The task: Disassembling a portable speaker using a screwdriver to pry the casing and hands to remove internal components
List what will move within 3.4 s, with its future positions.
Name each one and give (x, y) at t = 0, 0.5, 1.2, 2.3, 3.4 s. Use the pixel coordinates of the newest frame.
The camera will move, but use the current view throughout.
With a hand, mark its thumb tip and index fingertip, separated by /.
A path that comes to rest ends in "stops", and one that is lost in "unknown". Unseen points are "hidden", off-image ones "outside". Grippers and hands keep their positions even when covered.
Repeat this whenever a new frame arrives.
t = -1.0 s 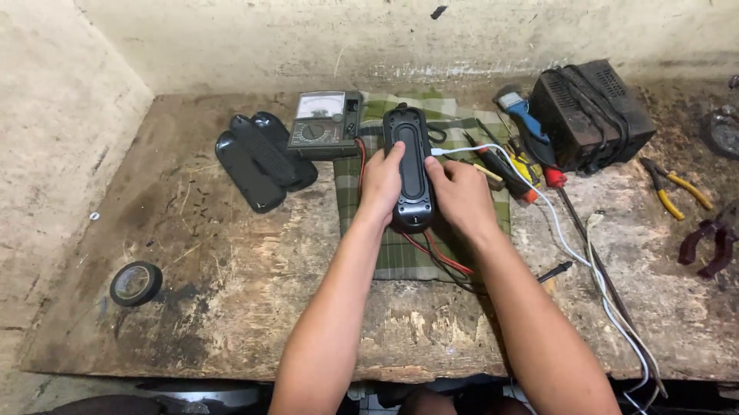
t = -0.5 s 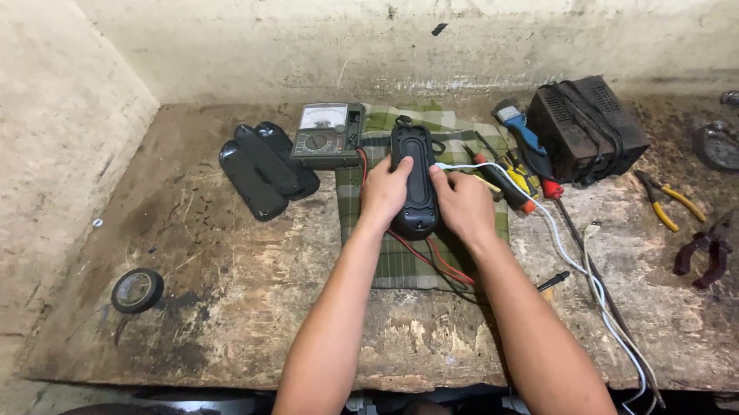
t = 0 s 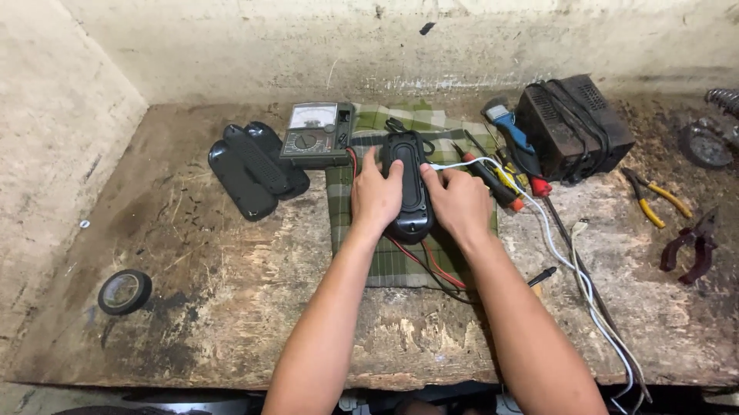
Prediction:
left hand: (397, 161)/(373, 149) (400, 166)/(373, 140) (400, 167)/(377, 129) (403, 167)/(400, 156) (401, 166)/(393, 153)
right hand: (425, 168)/(441, 199) (425, 166)/(429, 166) (416, 167)/(420, 143) (413, 167)/(431, 128) (421, 165)/(415, 163)

